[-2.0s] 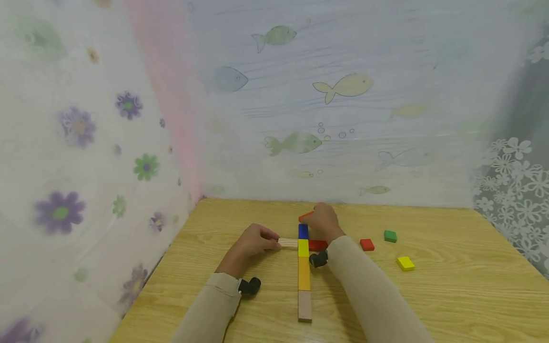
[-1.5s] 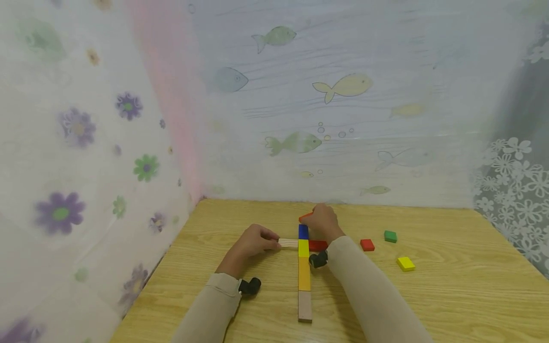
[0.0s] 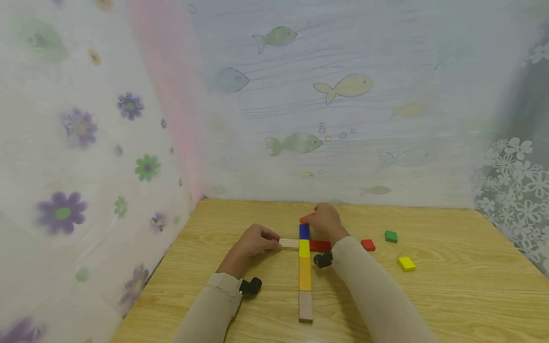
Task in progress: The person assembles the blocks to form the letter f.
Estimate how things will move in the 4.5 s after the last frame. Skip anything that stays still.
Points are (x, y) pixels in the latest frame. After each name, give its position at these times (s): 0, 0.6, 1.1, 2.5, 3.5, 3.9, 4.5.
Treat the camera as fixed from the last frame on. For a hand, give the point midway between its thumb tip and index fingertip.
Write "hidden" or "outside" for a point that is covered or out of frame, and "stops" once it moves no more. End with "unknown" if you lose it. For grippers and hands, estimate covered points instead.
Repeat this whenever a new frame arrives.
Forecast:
right hand: (307, 215) (306, 209) (316, 218) (368, 243) stops

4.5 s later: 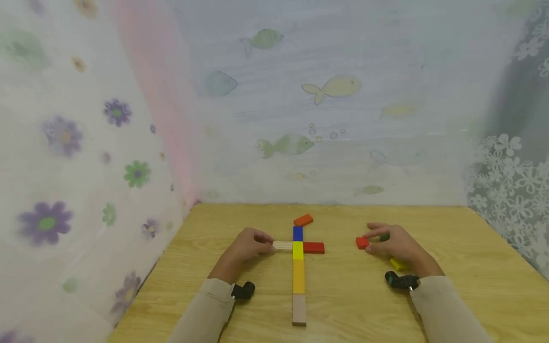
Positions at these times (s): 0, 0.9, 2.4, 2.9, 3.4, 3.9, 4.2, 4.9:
small red square block: (362, 243) (361, 239) (351, 223) (342, 221) (334, 224) (327, 225) (325, 223) (321, 223)
right hand: (361, 243) (361, 239) (350, 223) (340, 222) (331, 227) (326, 227) (324, 227) (321, 225)

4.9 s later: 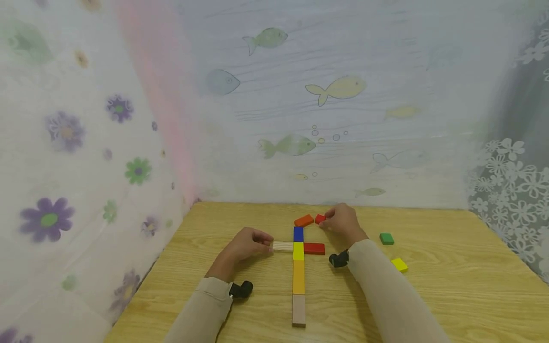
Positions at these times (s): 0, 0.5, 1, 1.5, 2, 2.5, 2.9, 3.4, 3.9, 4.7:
right hand: (320, 222) (319, 221) (318, 221) (319, 222) (333, 221) (355, 221) (372, 225) (383, 233) (385, 238) (387, 239)

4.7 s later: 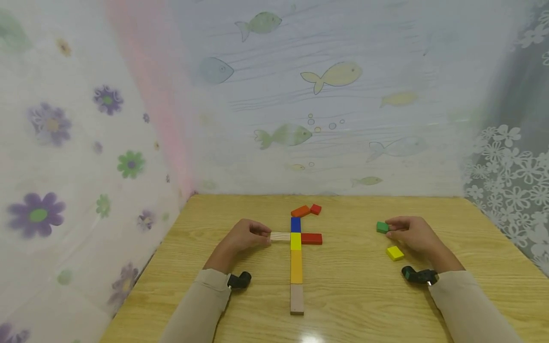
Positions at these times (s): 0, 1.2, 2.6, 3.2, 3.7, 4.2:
small green square block: (383, 227) (383, 225) (355, 206) (342, 206) (333, 209) (328, 212)
right hand: (382, 228) (384, 226) (354, 208) (342, 209) (333, 210) (328, 214)

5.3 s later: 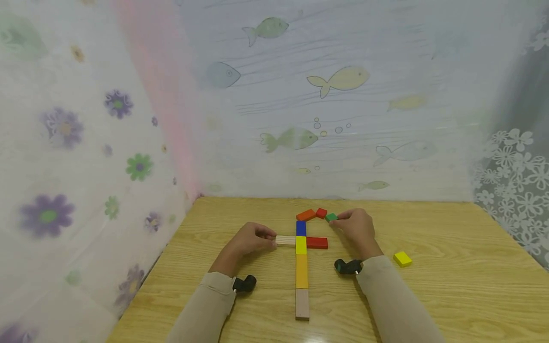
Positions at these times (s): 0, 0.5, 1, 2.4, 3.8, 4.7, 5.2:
right hand: (331, 221) (331, 221) (331, 221) (344, 214) (393, 247) (400, 258) (399, 258)

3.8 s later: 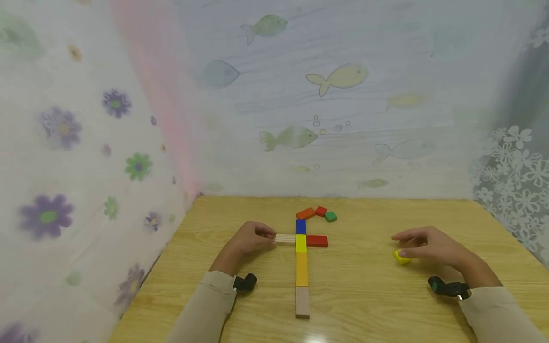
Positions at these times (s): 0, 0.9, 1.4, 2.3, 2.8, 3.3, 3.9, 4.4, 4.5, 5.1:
small yellow square block: (401, 256) (402, 257) (401, 256) (398, 256) (394, 247) (382, 235) (361, 225) (349, 223) (346, 224) (339, 227)
right hand: (393, 245) (400, 256) (399, 256) (395, 255) (392, 247) (379, 236) (358, 227) (346, 225) (343, 225) (336, 227)

